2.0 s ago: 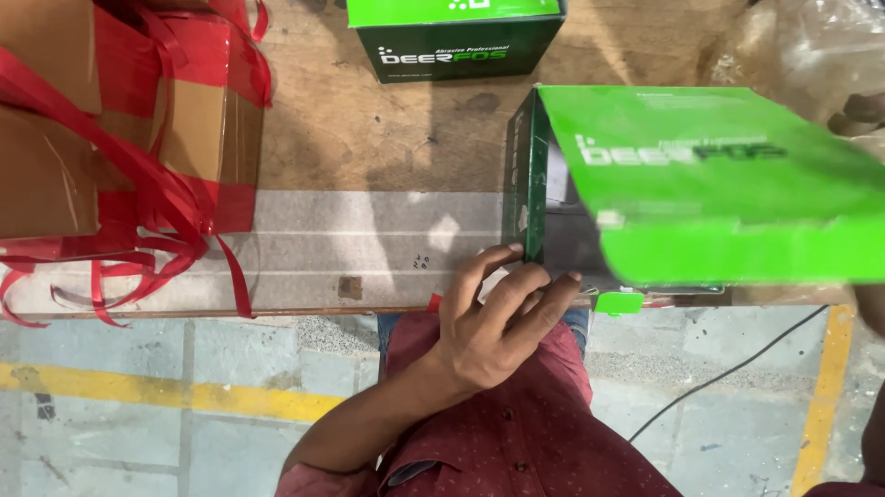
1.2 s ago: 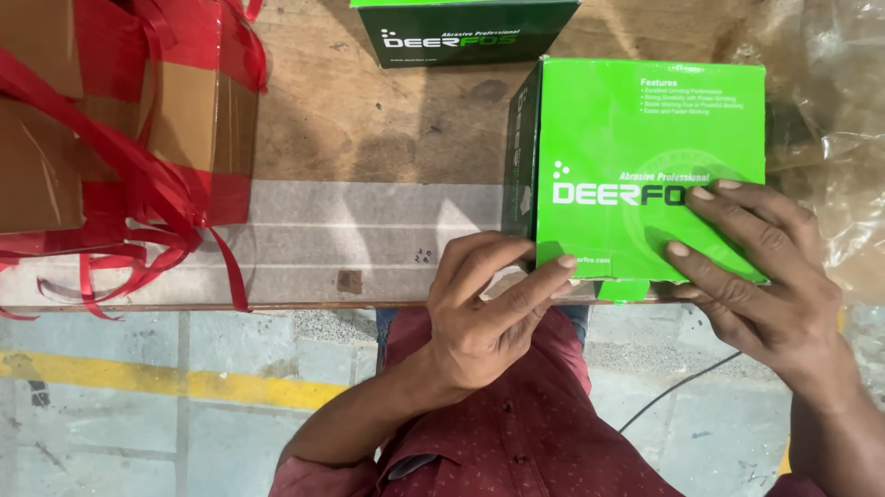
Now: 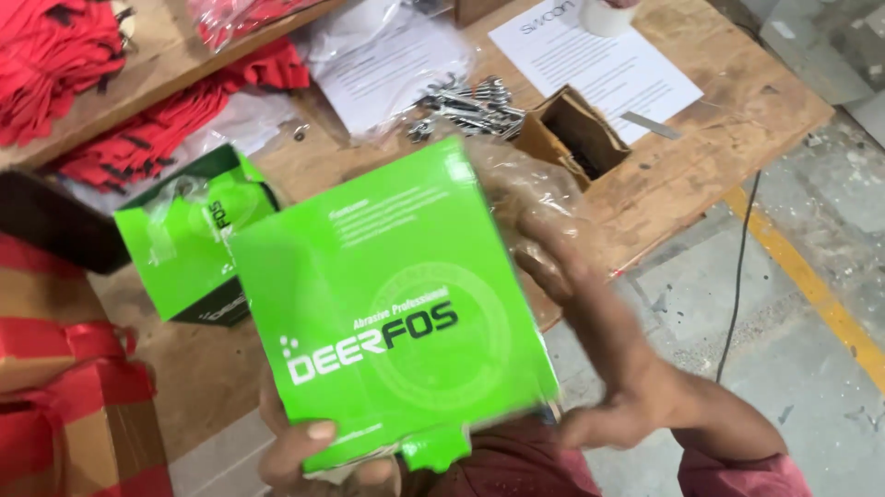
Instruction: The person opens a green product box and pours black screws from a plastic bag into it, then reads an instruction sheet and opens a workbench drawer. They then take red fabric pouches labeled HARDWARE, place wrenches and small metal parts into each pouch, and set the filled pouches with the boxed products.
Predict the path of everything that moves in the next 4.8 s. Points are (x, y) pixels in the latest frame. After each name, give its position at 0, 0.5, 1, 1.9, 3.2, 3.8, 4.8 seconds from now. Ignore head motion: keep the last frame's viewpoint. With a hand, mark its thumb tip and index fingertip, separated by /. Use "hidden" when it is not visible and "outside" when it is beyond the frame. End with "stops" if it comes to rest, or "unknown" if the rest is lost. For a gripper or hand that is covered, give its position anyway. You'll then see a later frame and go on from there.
green Deerfos product box: (394, 304) (804, 72) hidden hidden hidden hidden hidden
clear plastic bag of black nuts: (532, 207) (532, 207) (532, 207) (532, 207) (486, 205) (479, 158) (492, 208)
left hand: (383, 450)/(333, 405) (612, 301)/(565, 211) (410, 347)/(397, 321) (419, 347)/(412, 328) (433, 340)/(434, 324) (490, 240)/(486, 194) (535, 299)/(533, 288)
right hand: (548, 433)/(556, 274) outside/(827, 83) unknown

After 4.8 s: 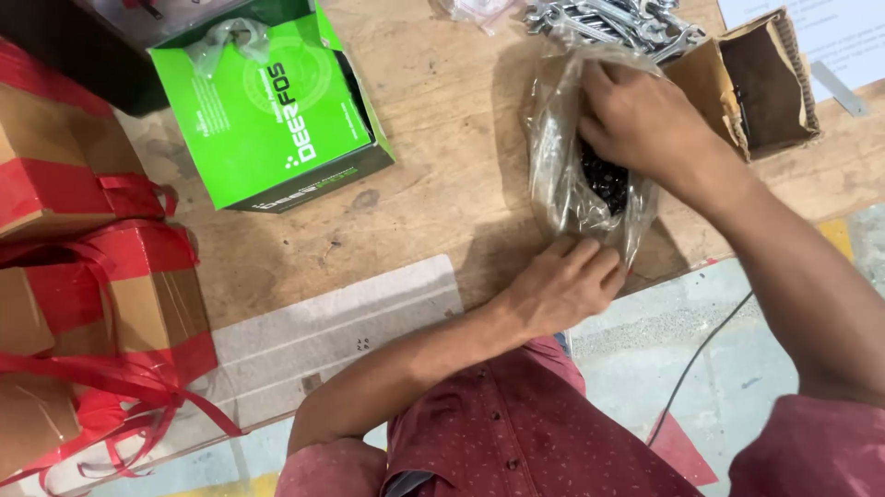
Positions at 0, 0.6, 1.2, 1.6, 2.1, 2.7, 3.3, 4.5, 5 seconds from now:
green Deerfos box with black screws: (274, 110) (274, 110) (274, 110) (274, 110) (274, 110) (250, 154) (237, 144) (313, 163) (338, 165)
clear plastic bag of black nuts: (595, 159) (603, 171) (613, 155) (625, 149) (634, 155) (609, 153) stops
left hand: (604, 273)/(606, 261) (579, 236)/(561, 145) (602, 243)/(586, 229) (612, 215)/(618, 138) (612, 225)/(603, 124) (227, 211)/(139, 189) (254, 223)/(159, 190) (164, 121)/(206, 115) (334, 138)/(236, 75)
right hand: (589, 112)/(596, 67) (588, 243)/(625, 146) (613, 115)/(640, 80) (624, 164)/(627, 107) (638, 211)/(647, 134) (286, 144)/(324, 111) (314, 122)/(339, 136) (400, 134)/(425, 151) (391, 179)/(379, 116)

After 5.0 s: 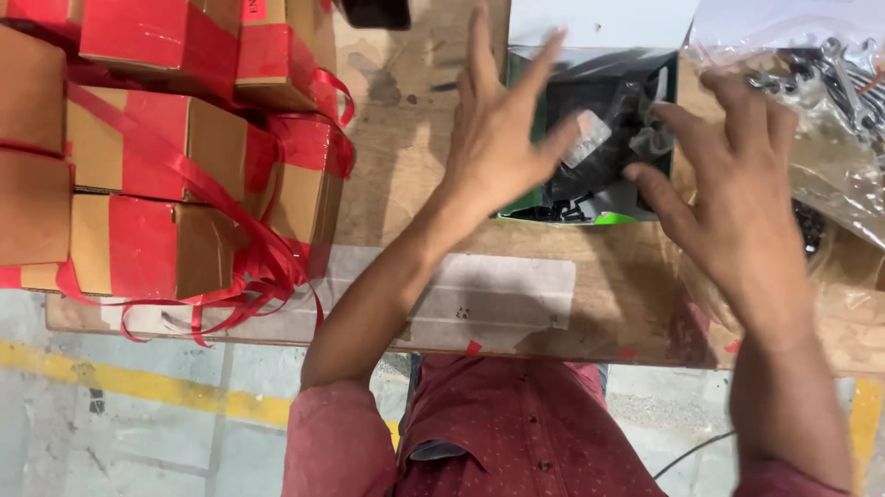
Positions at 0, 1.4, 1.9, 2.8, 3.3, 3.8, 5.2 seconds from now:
green Deerfos box with black screws: (592, 135) (582, 141) (600, 134) (642, 132) (642, 132) (642, 132) (638, 145)
plastic bag of black screws: (597, 138) (546, 146) (466, 174) (334, 221) (351, 205) (367, 208) (336, 182)
pile of steel wrenches: (823, 80) (823, 80) (823, 80) (823, 80) (823, 80) (823, 80) (781, 70)
left hand: (564, 111)/(535, 20) (518, 184)/(514, 89) (540, 172)/(504, 81) (532, 289)/(516, 239) (429, 206)/(321, 188) (424, 194)/(336, 172) (579, 232)/(575, 223)
right hand: (640, 167)/(669, 107) (599, 98)/(641, 85) unknown

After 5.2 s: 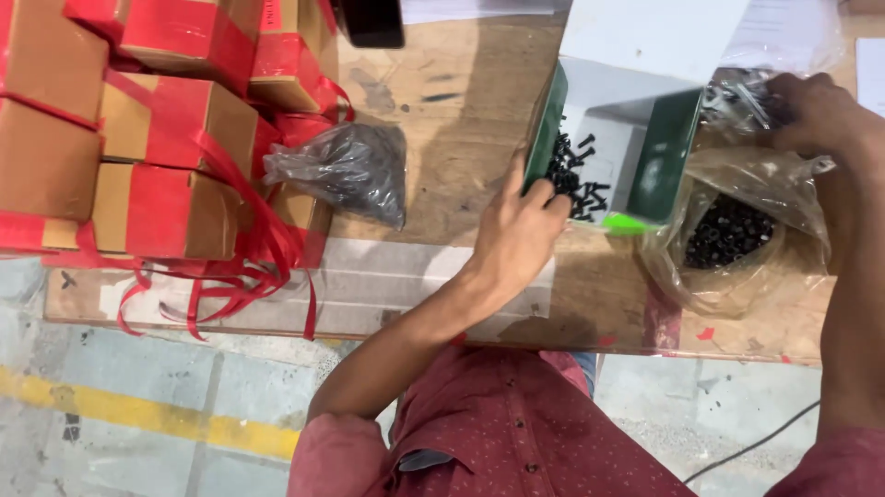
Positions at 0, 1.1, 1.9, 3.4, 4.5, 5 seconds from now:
green Deerfos box with black screws: (611, 145) (473, 185) (477, 160) (481, 191) stops
clear plastic bag of black nuts: (733, 232) (733, 232) (748, 230) (656, 209) stops
pile of steel wrenches: (740, 99) (574, 99) (573, 119) stops
small brown cardboard box: (866, 230) (866, 230) (866, 230) outside (829, 251) (829, 251)
flat grey metal blade: hidden hidden outside outside (850, 338) hidden
left hand: (560, 220)/(556, 211) (451, 268)/(438, 271) (488, 249)/(474, 227) (606, 313)/(605, 310) (595, 421)/(606, 405) (497, 372)/(507, 365)
right hand: (766, 148)/(778, 102) (549, 108)/(571, 64) (728, 273)/(815, 216) (835, 274)/outside (853, 382)/(880, 356) (799, 429)/(797, 410)

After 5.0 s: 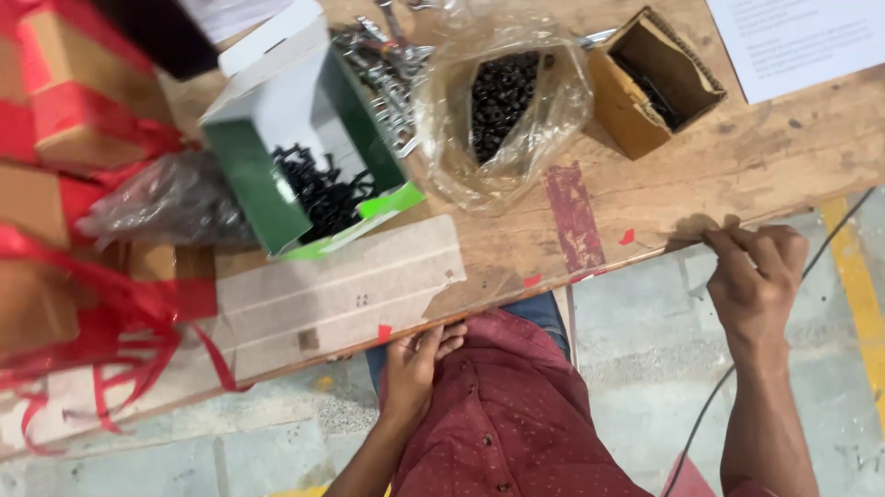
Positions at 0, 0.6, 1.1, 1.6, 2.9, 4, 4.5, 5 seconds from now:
small brown cardboard box: (653, 83) (653, 83) (653, 83) (653, 83) (653, 83) outside outside hidden
wooden workbench drawer: hidden (439, 341) (432, 347) (491, 353) (475, 308) hidden hidden hidden
left hand: (438, 325)/(448, 315) (375, 355)/(383, 343) (345, 366)/(361, 357) (354, 444)/(372, 433) (343, 356)/(354, 331) unknown
right hand: (728, 253)/(713, 235) (645, 288)/(633, 279) (602, 339)/(585, 330) (504, 380)/(480, 361) (684, 264)/(740, 241) (871, 106)/outside outside unknown

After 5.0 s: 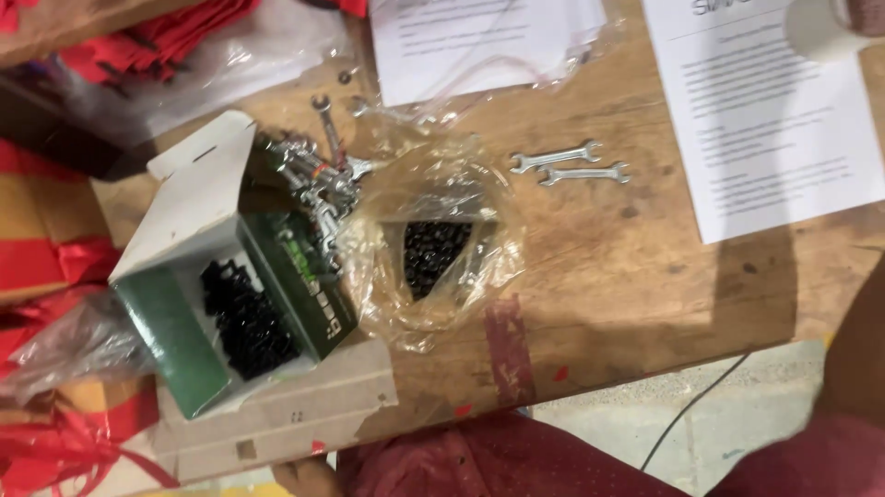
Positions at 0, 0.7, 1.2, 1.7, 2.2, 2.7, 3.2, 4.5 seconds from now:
small steel open-end wrench: (585, 174) (536, 183) (545, 176) (499, 237) (491, 247) (535, 247) (513, 256) (554, 196)
left hand: (288, 452)/(277, 437) (292, 431)/(295, 414) (287, 426)/(291, 411) (289, 425)/(298, 415) (284, 430)/(294, 415) (284, 431)/(291, 414) (282, 434)/(294, 416) (292, 433)/(303, 422)

